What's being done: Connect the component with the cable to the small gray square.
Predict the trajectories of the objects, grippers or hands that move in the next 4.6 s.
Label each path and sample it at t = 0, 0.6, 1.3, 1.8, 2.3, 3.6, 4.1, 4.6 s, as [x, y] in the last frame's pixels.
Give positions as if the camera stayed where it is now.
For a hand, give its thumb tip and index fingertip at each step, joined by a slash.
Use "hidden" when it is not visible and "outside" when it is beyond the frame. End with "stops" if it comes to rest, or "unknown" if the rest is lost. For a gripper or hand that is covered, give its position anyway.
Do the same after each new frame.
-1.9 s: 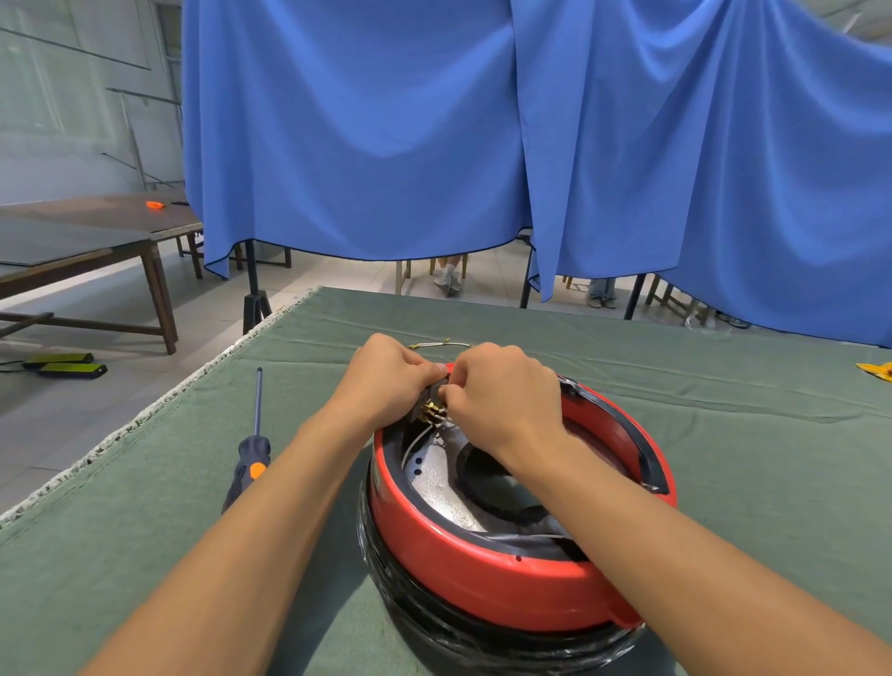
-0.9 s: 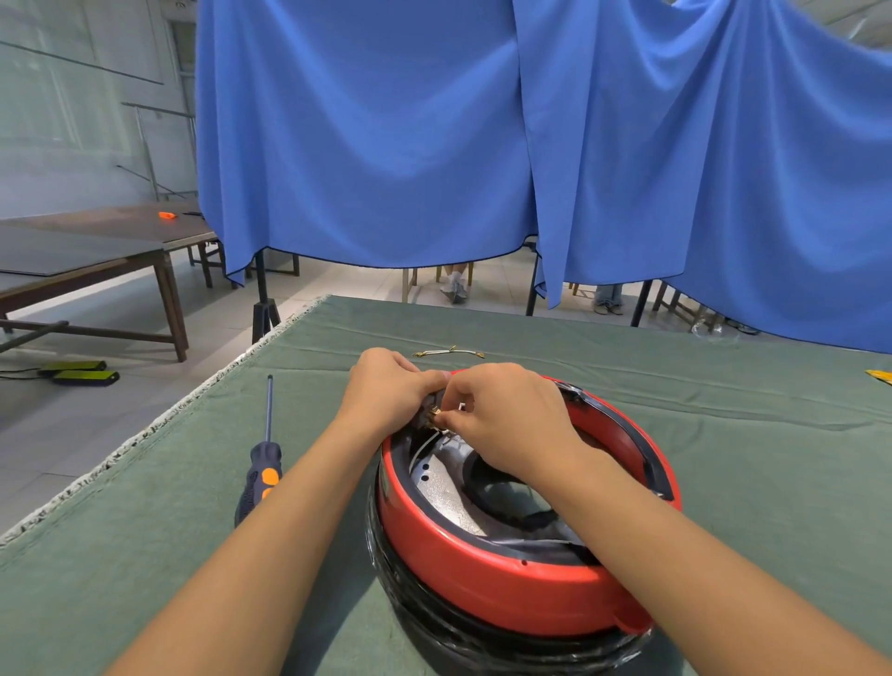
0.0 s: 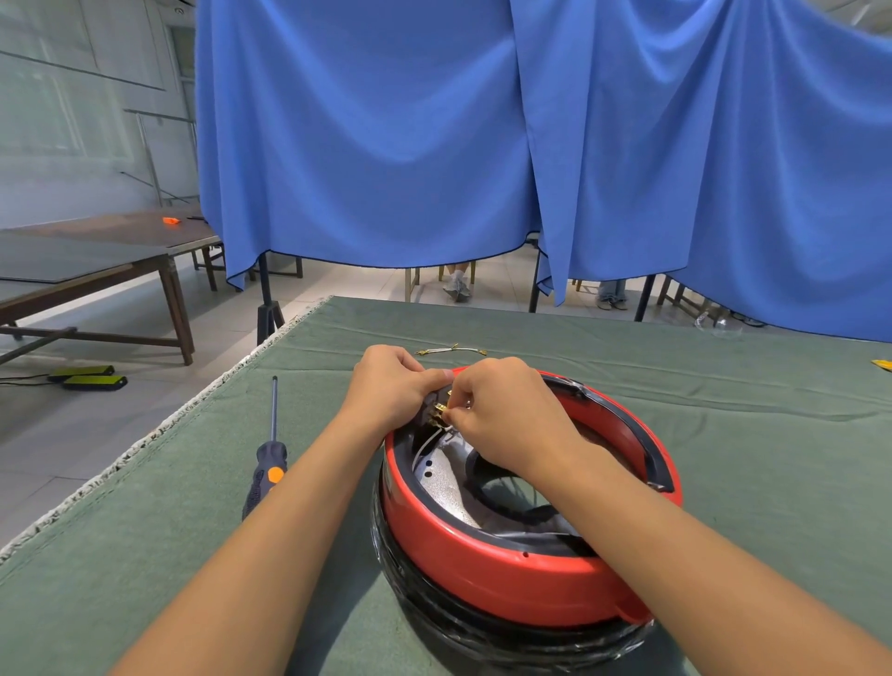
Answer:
red and black round cooker base: [524, 518] [524, 520] [524, 519] [523, 518] [523, 514] [512, 455] [519, 457] [515, 485]
short white wire with brass terminals: [452, 348] [452, 348] [452, 348] [452, 348] [452, 348] [443, 357] [477, 313] [562, 332]
left hand: [453, 373]/[429, 385] [447, 367]/[429, 386] [426, 366]/[427, 397] [428, 363]/[422, 399] [448, 369]/[443, 380] [448, 364]/[448, 365] [449, 363]/[449, 369] [415, 371]/[419, 383]
right hand: [455, 401]/[444, 410] [438, 392]/[440, 400] [439, 382]/[445, 388] [441, 385]/[439, 386] [472, 356]/[466, 369] [448, 361]/[439, 352] [479, 309]/[481, 319] [573, 330]/[562, 323]

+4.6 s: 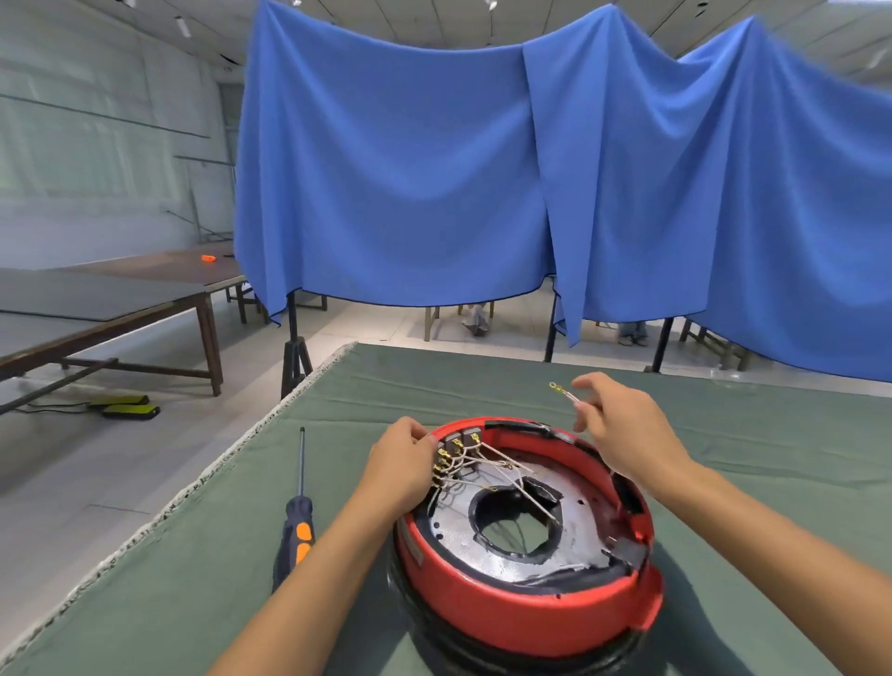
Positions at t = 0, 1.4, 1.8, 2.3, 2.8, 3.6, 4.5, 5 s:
red and black round cooker base: [521, 548] [522, 543] [520, 546] [495, 571] [494, 577] [496, 586] [506, 591] [507, 595]
short white wire with brass terminals: [569, 396] [583, 411] [577, 430] [528, 435] hidden hidden hidden hidden
left hand: [429, 432]/[433, 444] [416, 463]/[415, 457] [475, 451]/[486, 411] [474, 440]/[472, 430] [466, 449]/[475, 421] [458, 444]/[479, 435] [446, 449]/[476, 429] [444, 448]/[477, 430]
right hand: [577, 397]/[568, 390] [597, 408]/[594, 420] [592, 424]/[589, 432] [538, 435]/[531, 440] [578, 479]/[576, 487] [508, 478]/[506, 489] [502, 459]/[500, 470] [489, 476]/[494, 496]

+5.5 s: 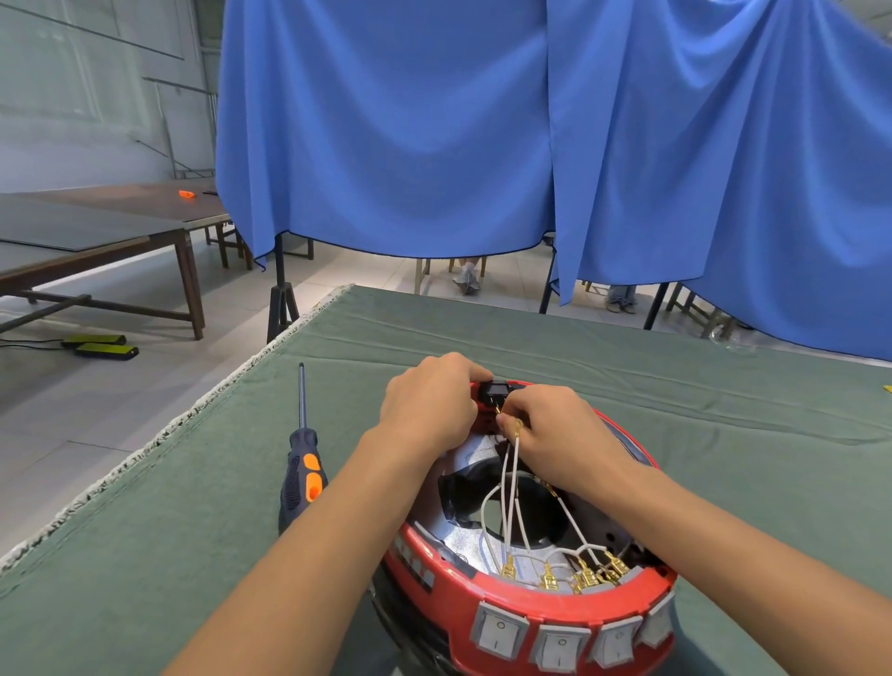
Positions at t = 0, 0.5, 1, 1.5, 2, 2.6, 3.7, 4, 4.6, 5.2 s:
red and black round cooker base: [523, 537] [523, 536] [525, 540] [525, 539] [523, 536] [518, 526] [504, 521] [500, 517] [499, 512] [521, 508]
short white wire with brass terminals: hidden hidden hidden hidden hidden hidden hidden [618, 444] [607, 388] [553, 378]
left hand: [461, 391]/[497, 371] [464, 389]/[497, 370] [462, 388]/[496, 373] [460, 388]/[493, 367] [457, 388]/[491, 364] [460, 388]/[483, 383] [505, 389]/[519, 367] [499, 391]/[519, 369] [493, 391]/[515, 375] [538, 372]/[545, 379]
right hand: [499, 406]/[503, 425] [498, 406]/[499, 421] [496, 403]/[499, 419] [494, 400]/[499, 414] [493, 400]/[497, 411] [493, 402]/[494, 400] [626, 432]/[614, 421] [587, 433]/[599, 440] [614, 394]/[615, 412] [560, 377]/[565, 388]

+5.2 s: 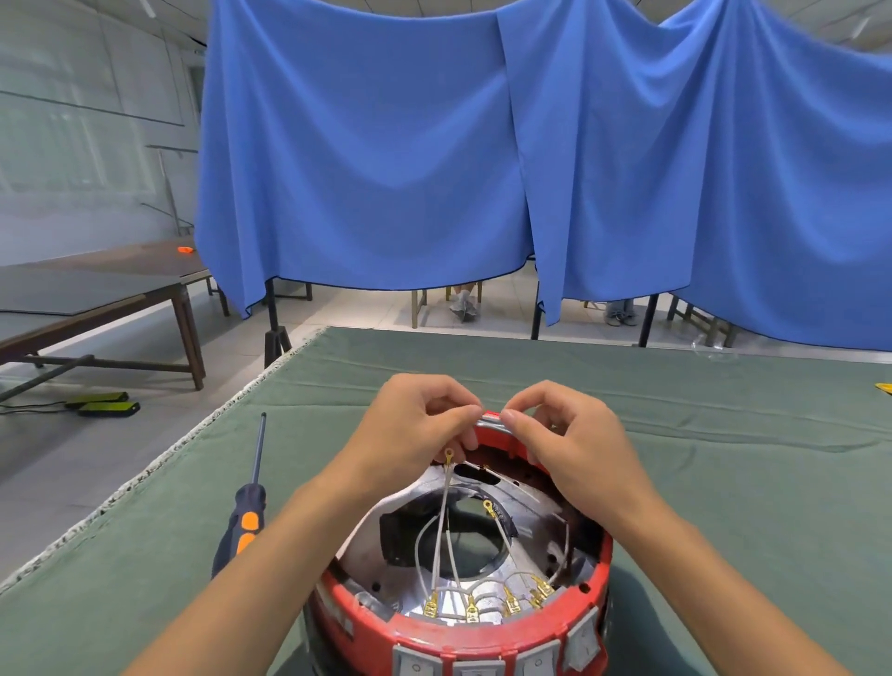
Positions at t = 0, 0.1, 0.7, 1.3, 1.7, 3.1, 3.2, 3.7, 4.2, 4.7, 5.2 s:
short white wire with brass terminals: [492, 413] [489, 410] [490, 391] [492, 410] [487, 418] [444, 435] [441, 436] [438, 430] [438, 433] [443, 429] [449, 424]
left hand: [477, 408]/[484, 414] [464, 399]/[474, 395] [444, 390]/[459, 394] [443, 377]/[457, 374] [445, 390]/[460, 394] [391, 420]/[428, 400] [392, 420]/[429, 402] [390, 423]/[428, 407] [396, 421]/[431, 401] [393, 418]/[430, 398] [397, 418]/[437, 405]
right hand: [498, 412]/[503, 423] [510, 405]/[509, 404] [524, 396]/[524, 384] [527, 389]/[520, 395] [517, 384]/[507, 386] [444, 432]/[453, 454] [442, 434]/[452, 456] [437, 427]/[448, 451] [439, 431]/[449, 457] [440, 427]/[449, 456] [430, 385]/[430, 425]

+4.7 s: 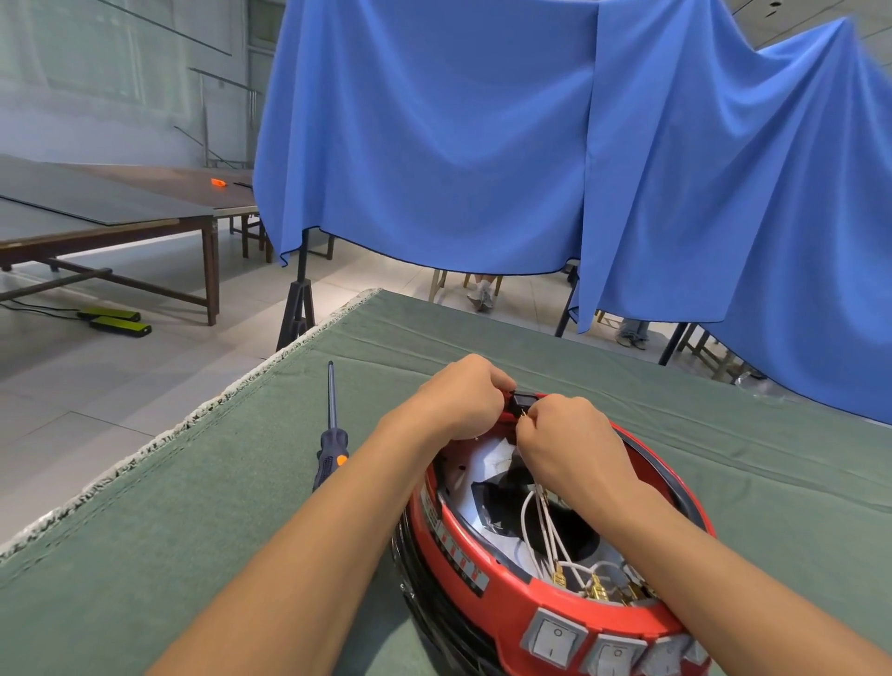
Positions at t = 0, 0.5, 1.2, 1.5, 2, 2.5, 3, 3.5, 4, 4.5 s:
short white wire with brass terminals: [534, 412] [548, 409] [530, 450] [527, 473] [516, 471] [510, 466] [500, 465] [510, 455] stops
left hand: [482, 392]/[515, 380] [489, 393]/[525, 388] [504, 399]/[522, 401] [506, 394]/[521, 397] [504, 393]/[521, 396] [502, 393]/[523, 397] [503, 393]/[521, 395] [505, 395]/[519, 396] [508, 391]/[526, 385] [537, 416]/[543, 387]
right hand: [530, 411]/[534, 440] [541, 367]/[532, 406] [522, 399]/[542, 436] [529, 422]/[537, 450] [527, 409]/[537, 444] [526, 405]/[535, 436] [523, 402]/[532, 430] [537, 388]/[561, 433] [659, 419]/[652, 437] [612, 470]/[630, 482]

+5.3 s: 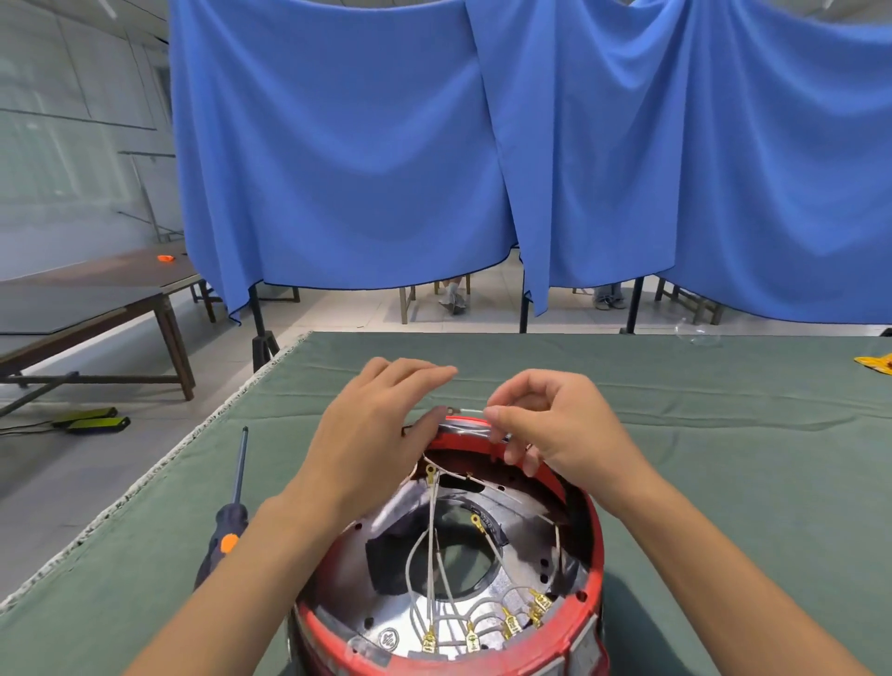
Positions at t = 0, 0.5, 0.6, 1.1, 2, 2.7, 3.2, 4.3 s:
red and black round cooker base: [449, 562] [449, 562] [449, 562] [449, 562] [449, 562] [454, 580] stops
short white wire with brass terminals: [471, 411] [465, 405] [464, 405] [468, 405] [472, 448] [439, 453] stops
left hand: [440, 410]/[450, 371] [442, 412]/[454, 418] [443, 410]/[457, 420] [452, 416]/[464, 427] [390, 380]/[399, 408] [395, 435]/[426, 408] [396, 439]/[426, 408] [383, 440]/[426, 418]
right hand: [484, 413]/[491, 412] [471, 423]/[474, 400] [477, 413]/[476, 402] [474, 400]/[476, 400] [453, 406]/[445, 419] [436, 435]/[441, 452] [427, 425]/[436, 436] [427, 425]/[435, 437]

